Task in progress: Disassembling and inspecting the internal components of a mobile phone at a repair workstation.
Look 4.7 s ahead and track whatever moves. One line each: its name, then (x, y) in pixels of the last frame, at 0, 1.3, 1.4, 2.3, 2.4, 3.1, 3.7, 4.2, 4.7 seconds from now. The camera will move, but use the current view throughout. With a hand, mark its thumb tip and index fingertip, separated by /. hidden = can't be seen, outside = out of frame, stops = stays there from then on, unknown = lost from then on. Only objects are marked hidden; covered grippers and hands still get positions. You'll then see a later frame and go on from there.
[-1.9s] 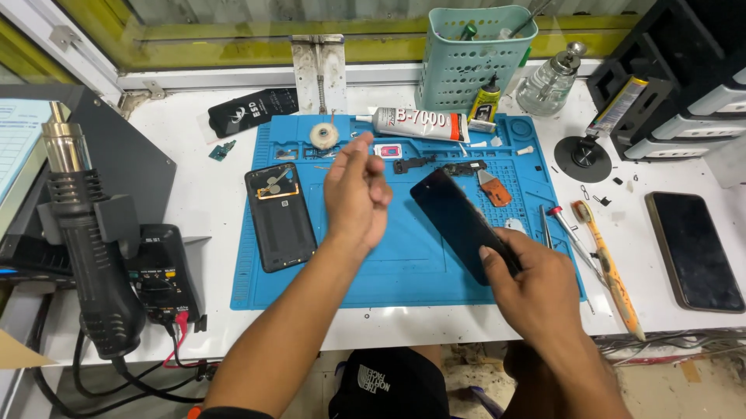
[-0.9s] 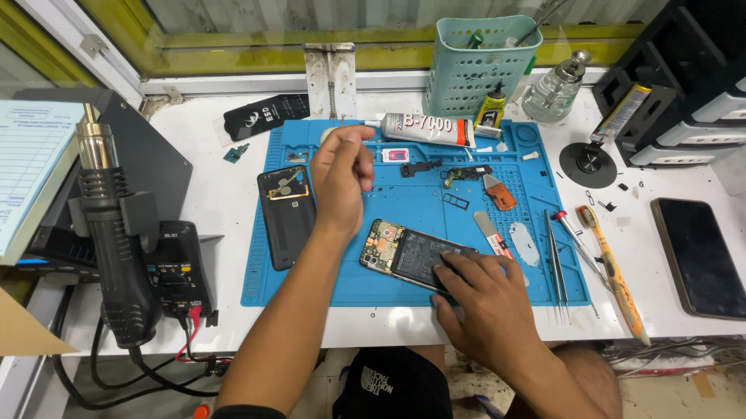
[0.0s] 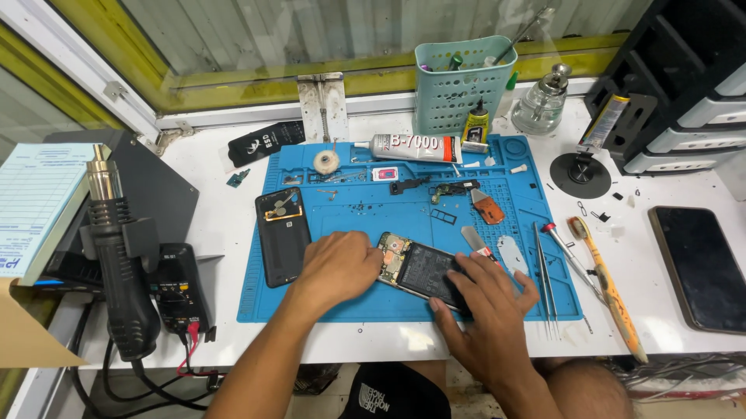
black plastic motherboard cover: (408, 185) (377, 241) (374, 251) stops
left hand: (374, 250)/(352, 272) (375, 253)/(377, 234) (372, 251)/(372, 260) (379, 254)/(378, 244) (379, 254)/(377, 243) (378, 258)/(377, 241) (378, 258)/(374, 242) (378, 259)/(378, 239) (380, 258)/(382, 235)
right hand: (435, 301)/(447, 277) (472, 312)/(471, 310) stops

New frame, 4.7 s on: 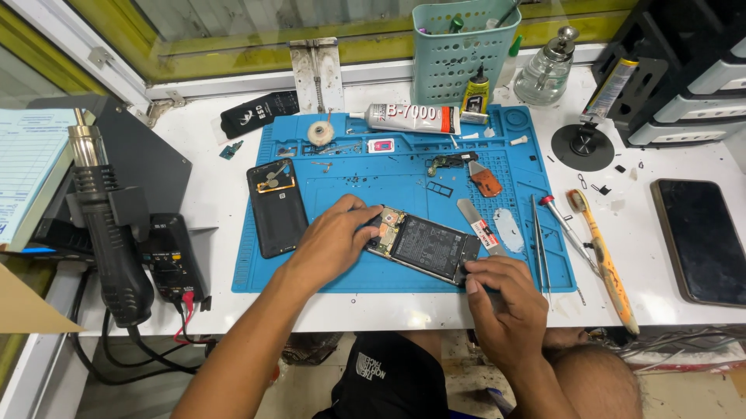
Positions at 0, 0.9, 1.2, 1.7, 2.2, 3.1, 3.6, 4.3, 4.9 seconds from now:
left hand: (377, 228)/(380, 206) (371, 240)/(385, 206) (374, 244)/(379, 212) (378, 233)/(378, 214) (377, 246)/(375, 226) (377, 245)/(368, 216) (376, 243)/(369, 217) (376, 242)/(377, 219) (374, 240)/(386, 209)

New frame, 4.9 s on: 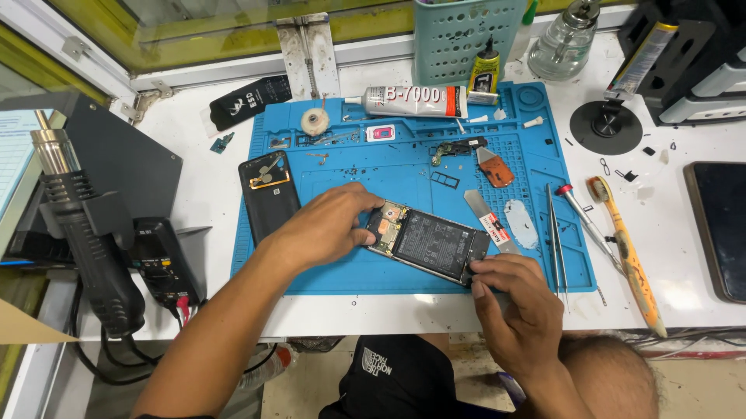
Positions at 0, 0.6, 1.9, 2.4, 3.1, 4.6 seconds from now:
black plastic motherboard cover: (374, 220) (376, 221) (378, 242) (376, 244) (379, 252) (379, 252)
silver precision screwdriver with red cap: (589, 225) (589, 225) (584, 224) (574, 205) (491, 215) (445, 196)
left hand: (372, 240)/(385, 205) (372, 242)/(376, 217) (378, 267)/(378, 231) (373, 276)/(375, 231) (373, 218)/(360, 224) (360, 168)/(365, 170)
right hand: (476, 283)/(476, 281) (457, 277)/(457, 275) (582, 225)/(582, 209) (562, 219)/(607, 154) (500, 226)/(504, 221) (455, 208)/(443, 200)

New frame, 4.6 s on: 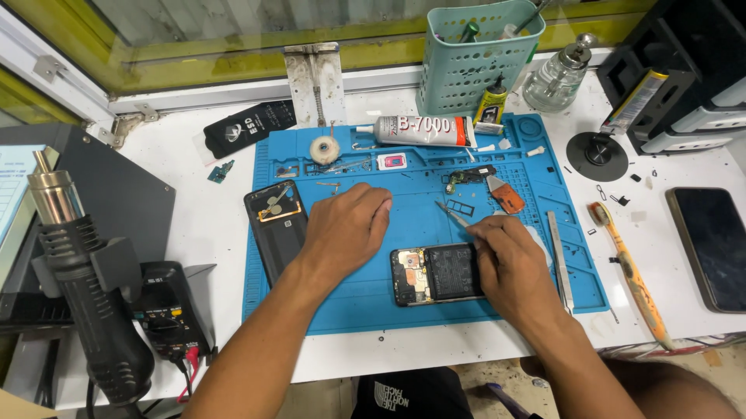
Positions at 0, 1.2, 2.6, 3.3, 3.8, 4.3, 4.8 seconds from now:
silver precision screwdriver with red cap: (469, 226) (491, 220) (505, 237) (508, 242) (505, 244) (449, 263) (437, 264)
left hand: (389, 203)/(390, 203) (437, 241)/(433, 230) (425, 224)/(434, 232) (432, 230)/(437, 236) (422, 220)/(441, 218) (391, 262)/(395, 254) (390, 267)/(393, 258)
right hand: (481, 239)/(469, 231) (497, 222)/(537, 186) (511, 239)/(561, 218) (509, 245)/(557, 232) (510, 246)/(560, 229) (455, 265)/(476, 232) (446, 266)/(461, 234)

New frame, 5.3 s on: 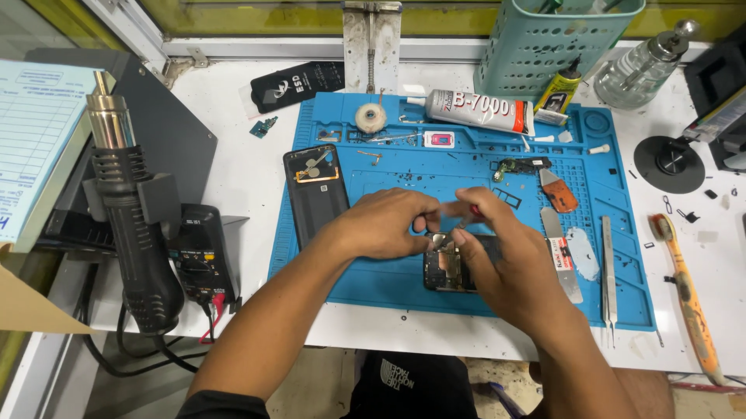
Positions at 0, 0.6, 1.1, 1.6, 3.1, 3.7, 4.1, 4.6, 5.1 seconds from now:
silver precision screwdriver with red cap: (456, 229) (467, 231) (467, 230) (461, 232) (469, 233) (472, 228) (472, 237) (504, 235) (502, 235)
left hand: (426, 243)/(431, 233) (426, 243)/(432, 236) (429, 244)/(434, 236) (427, 245)/(433, 238) (436, 252)/(441, 249) (440, 248)/(441, 249) (437, 240)/(442, 244) (439, 239)/(442, 237) (437, 238)/(444, 237)
right hand: (459, 230)/(464, 192) (457, 235)/(477, 198) (455, 240)/(475, 205) (448, 241)/(458, 206) (455, 239)/(468, 203) (469, 236)/(478, 202) (464, 244)/(483, 214) (494, 244)/(539, 216) (492, 242)/(537, 214)

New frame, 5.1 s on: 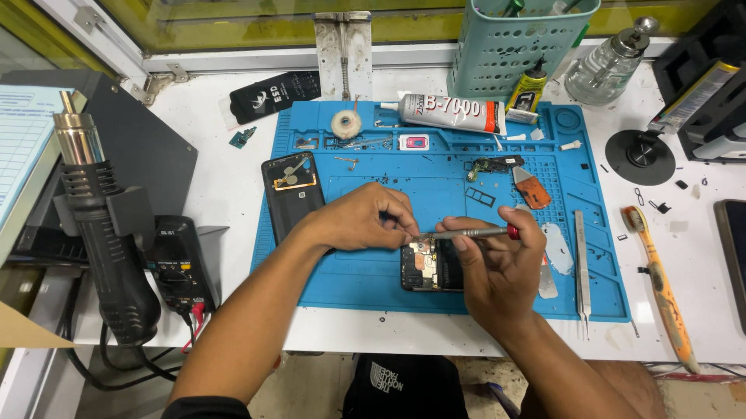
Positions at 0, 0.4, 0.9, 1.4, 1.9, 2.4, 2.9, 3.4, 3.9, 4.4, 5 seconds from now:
silver precision screwdriver with red cap: (469, 234) (468, 236) (449, 250) (440, 251) (442, 251) (476, 229) (495, 227) (495, 231) (494, 234) (453, 253) (430, 248)
left hand: (410, 240)/(418, 239) (403, 235)/(419, 231) (400, 232)/(419, 226) (400, 232)/(420, 227) (399, 234)/(420, 229) (411, 257)/(420, 250) (423, 242)/(429, 239) (424, 237)/(431, 234) (421, 235)/(435, 231) (408, 218)/(432, 215) (402, 214)/(428, 209)
right hand: (460, 241)/(500, 212) (458, 243)/(497, 211) (442, 258)/(470, 218) (432, 260)/(448, 223) (434, 259)/(452, 223) (469, 236)/(512, 196) (486, 234)/(541, 201) (483, 237)/(538, 206) (480, 241)/(535, 210) (446, 260)/(475, 220) (415, 256)/(432, 219)

